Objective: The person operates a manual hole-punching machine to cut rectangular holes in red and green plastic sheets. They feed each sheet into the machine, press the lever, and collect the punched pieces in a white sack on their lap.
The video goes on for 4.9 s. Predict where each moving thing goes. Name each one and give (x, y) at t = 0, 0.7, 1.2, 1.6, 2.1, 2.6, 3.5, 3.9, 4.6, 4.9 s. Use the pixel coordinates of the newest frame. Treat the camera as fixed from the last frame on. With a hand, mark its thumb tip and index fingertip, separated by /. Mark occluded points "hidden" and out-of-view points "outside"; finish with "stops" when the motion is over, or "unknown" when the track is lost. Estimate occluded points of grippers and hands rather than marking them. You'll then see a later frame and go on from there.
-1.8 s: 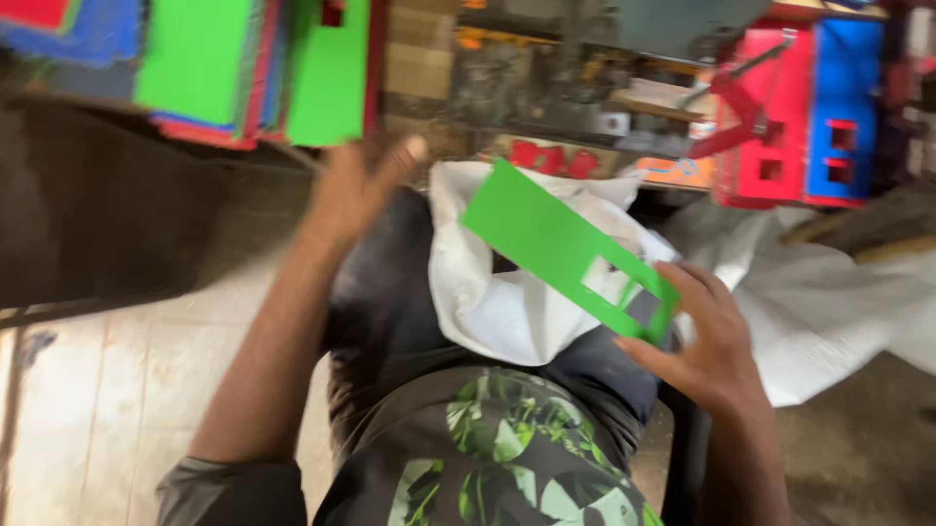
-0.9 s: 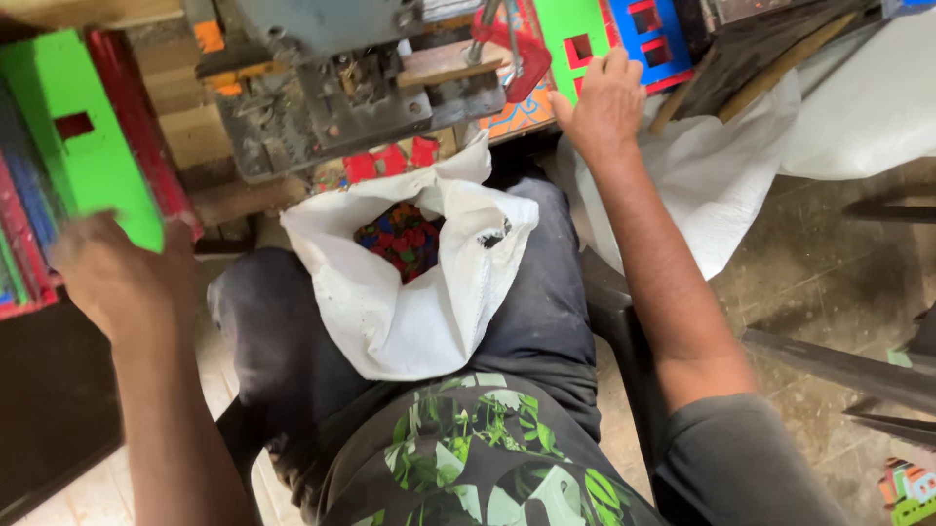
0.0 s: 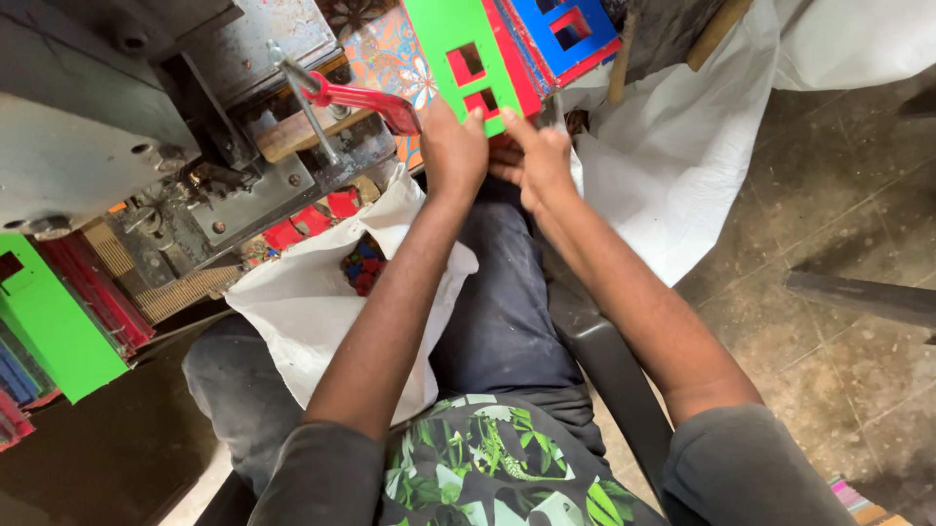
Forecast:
green plastic sheet: (456, 51) (473, 51) (457, 28) (460, 15) (460, 6) (464, 33) stops
stack of red plastic sheets: (505, 66) (512, 58) (476, 78) (472, 76) (473, 76) (444, 69) stops
left hand: (477, 109)/(455, 101) (463, 54)/(411, 37) (425, 19)/outside (437, 15)/outside (445, 13)/outside (444, 231)/(415, 191) (484, 138)/(449, 99) (504, 131)/(464, 93) (160, 358)/(153, 337) (117, 364)/(103, 348)
right hand: (511, 111)/(503, 122) (513, 108)/(495, 116) (460, 133)/(489, 43) (463, 97)/(473, 35) (471, 91)/(475, 25) (522, 88)/(525, 60) (529, 146)/(530, 130) (524, 132)/(518, 126) (443, 81)/(463, 70) (446, 72)/(456, 51)

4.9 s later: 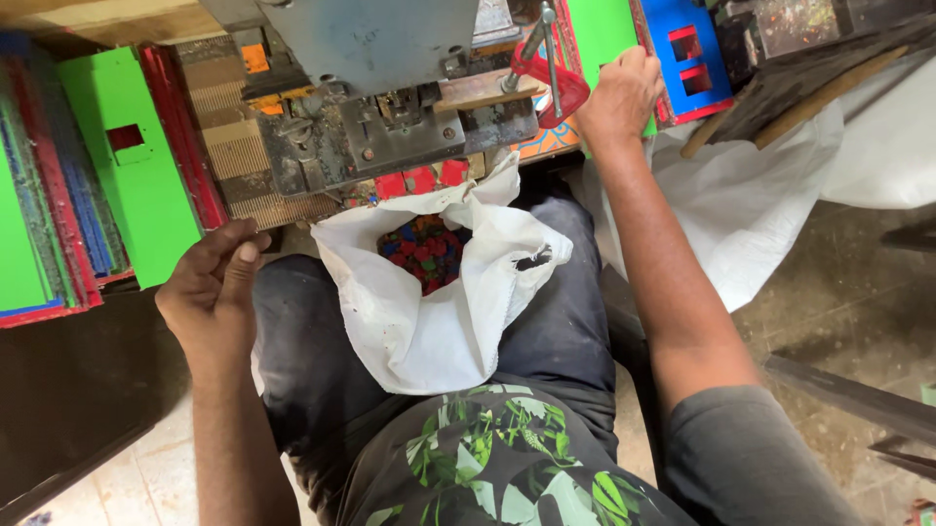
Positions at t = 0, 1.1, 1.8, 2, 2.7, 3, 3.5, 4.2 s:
green plastic sheet: (132, 164) (126, 206) (256, 144) (260, 141) (310, 125) (309, 120) stops
left hand: (255, 248)/(244, 229) (175, 271)/(90, 251) (236, 195)/(214, 141) (242, 189)/(188, 144) (296, 166)/(214, 138) stops
right hand: (587, 80)/(603, 65) (492, 195)/(491, 171) (375, 192)/(357, 158) (381, 189)/(367, 151) (423, 192)/(418, 127) stops

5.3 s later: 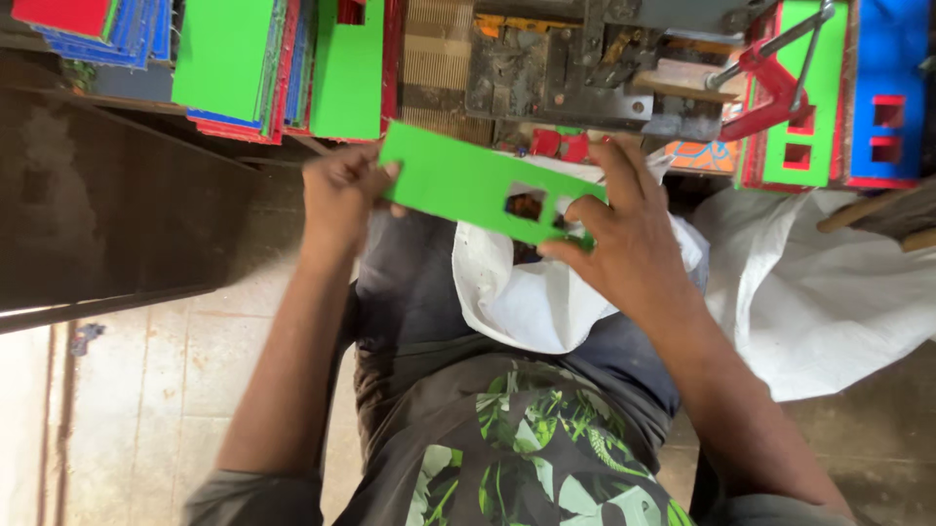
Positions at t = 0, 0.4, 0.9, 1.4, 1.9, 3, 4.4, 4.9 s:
green plastic sheet: (490, 190) (698, 211) (799, 100) (807, 72) stops
green plastic sheet: (348, 56) (306, 23) (341, 33) (433, 98) (465, 48) (498, 43) stops
small red plastic cutout: (546, 142) (546, 142) (546, 142) (546, 142) (546, 142) (546, 142) (527, 148) hidden
left hand: (396, 152)/(401, 134) (355, 104)/(281, 69) (347, 137)/(291, 105) (365, 169)/(354, 81) (378, 96)/(396, 24) (442, 83)/(406, 43) (452, 80)/(408, 26) (447, 81)/(401, 29)
right hand: (552, 244)/(577, 201) (718, 312)/(764, 258) (758, 130)/(809, 130) (799, 107)/(832, 70) (544, 139)/(553, 89) (572, 157)/(607, 95) (516, 173)/(530, 126) (542, 152)/(561, 106)

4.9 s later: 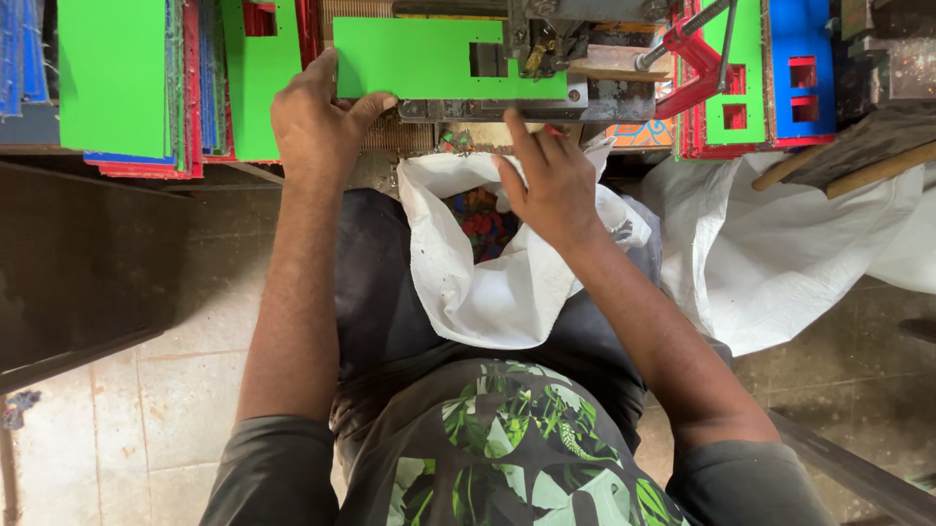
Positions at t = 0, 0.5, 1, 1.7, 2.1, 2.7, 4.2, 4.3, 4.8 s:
green plastic sheet: (448, 60) (448, 58) (447, 68) (697, 257) (740, 95) (746, 61) stops
green plastic sheet: (263, 61) (263, 61) (263, 61) (255, 43) (272, 68) (364, 106) (436, 62) (443, 59) (454, 59)
left hand: (394, 98)/(341, 50) (394, 97)/(341, 51) (349, 74)/(357, 89) (298, 117)/(234, 97) (295, 150)/(223, 113) (308, 190)/(278, 114) (383, 108)/(321, 96) (387, 107)/(328, 94) (384, 107)/(331, 100)
right hand: (497, 159)/(510, 113) (499, 134)/(517, 81) (502, 127)/(509, 102) (725, 333)/(757, 283) (715, 131)/(761, 122) (661, 141)/(677, 121) (525, 155)/(534, 94) (532, 160)/(542, 96) (537, 167)/(553, 90)

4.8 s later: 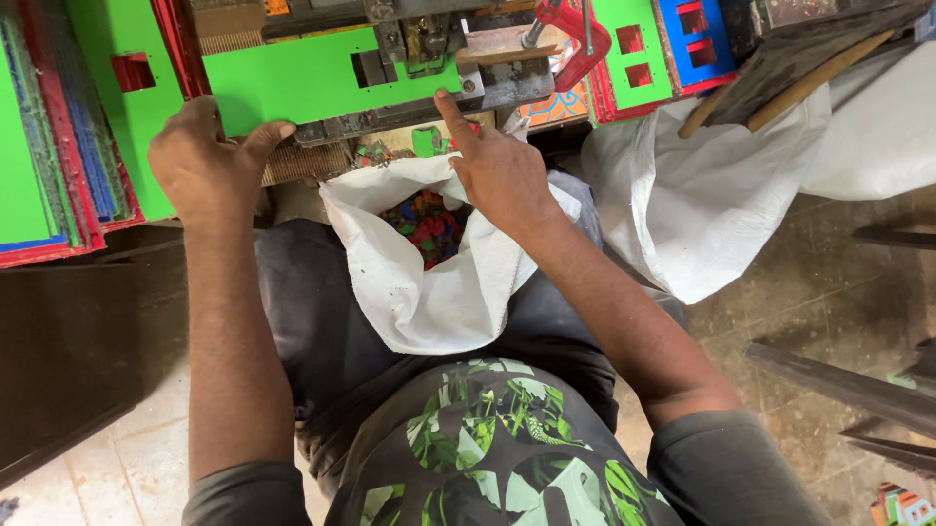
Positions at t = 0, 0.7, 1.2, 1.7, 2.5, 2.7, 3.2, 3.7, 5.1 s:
green plastic sheet: (333, 77) (335, 78) (333, 77) (334, 79) (335, 80) (332, 87) (386, 249) (670, 116) (604, 27)
green plastic sheet: (139, 95) (139, 95) (139, 95) (139, 95) (139, 95) (139, 95) (139, 95) (115, 93) (297, 93)
left hand: (285, 136)/(227, 140) (287, 133)/(231, 133) (286, 132)/(225, 130) (295, 130)/(231, 123) (244, 110)/(239, 113) (235, 116)/(245, 123) (305, 252)/(311, 243) (197, 174)/(115, 175) (232, 160)/(217, 91)
right hand: (452, 165)/(444, 88) (455, 167)/(447, 90) (451, 168)/(442, 90) (448, 164)/(441, 92) (449, 162)/(441, 100) (445, 160)/(435, 101) (453, 309)/(441, 216) (649, 183)/(694, 130) (405, 155)/(388, 100)

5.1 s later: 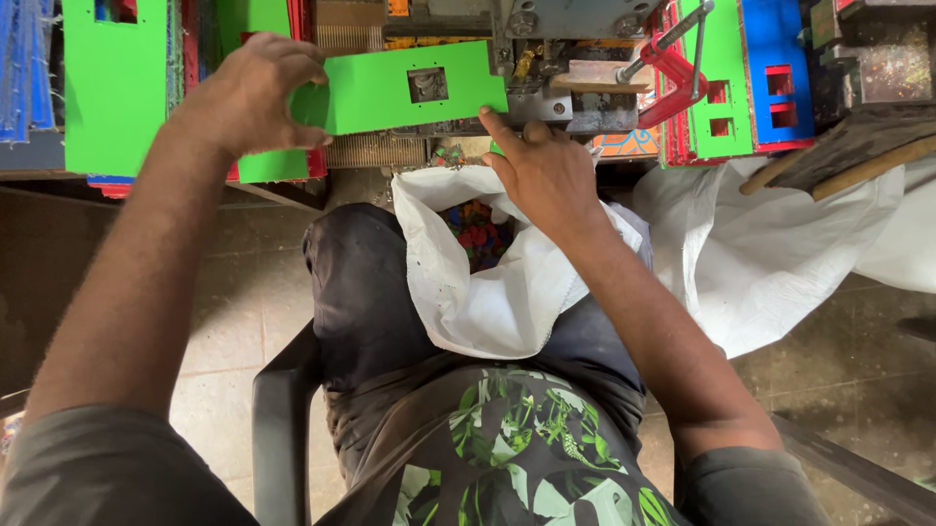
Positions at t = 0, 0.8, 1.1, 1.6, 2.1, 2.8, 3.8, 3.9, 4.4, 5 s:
green plastic sheet: (401, 91) (439, 77) (440, 77) (440, 77) (439, 77) (439, 77) (512, 234) (608, 234) (709, 76) (715, 73)
green plastic sheet: (256, 29) (256, 29) (256, 29) (256, 29) (256, 29) (256, 29) (256, 29) (293, 80) (297, 88) (387, 101)
left hand: (321, 142)/(323, 76) (375, 119)/(334, 75) (380, 119)/(333, 77) (378, 117)/(330, 76) (377, 116)/(330, 76) (367, 111)/(328, 70) (371, 184)/(358, 192) (338, 149)/(286, 148) (287, 177)/(219, 152) (314, 164)/(298, 101)
right hand: (487, 166)/(483, 111) (514, 173)/(535, 102) (509, 175)/(539, 103) (509, 174)/(540, 102) (510, 176)/(541, 103) (511, 172)/(536, 101) (568, 305)/(587, 250) (632, 304)/(662, 250) (680, 123)/(722, 117) (556, 175)/(560, 156)

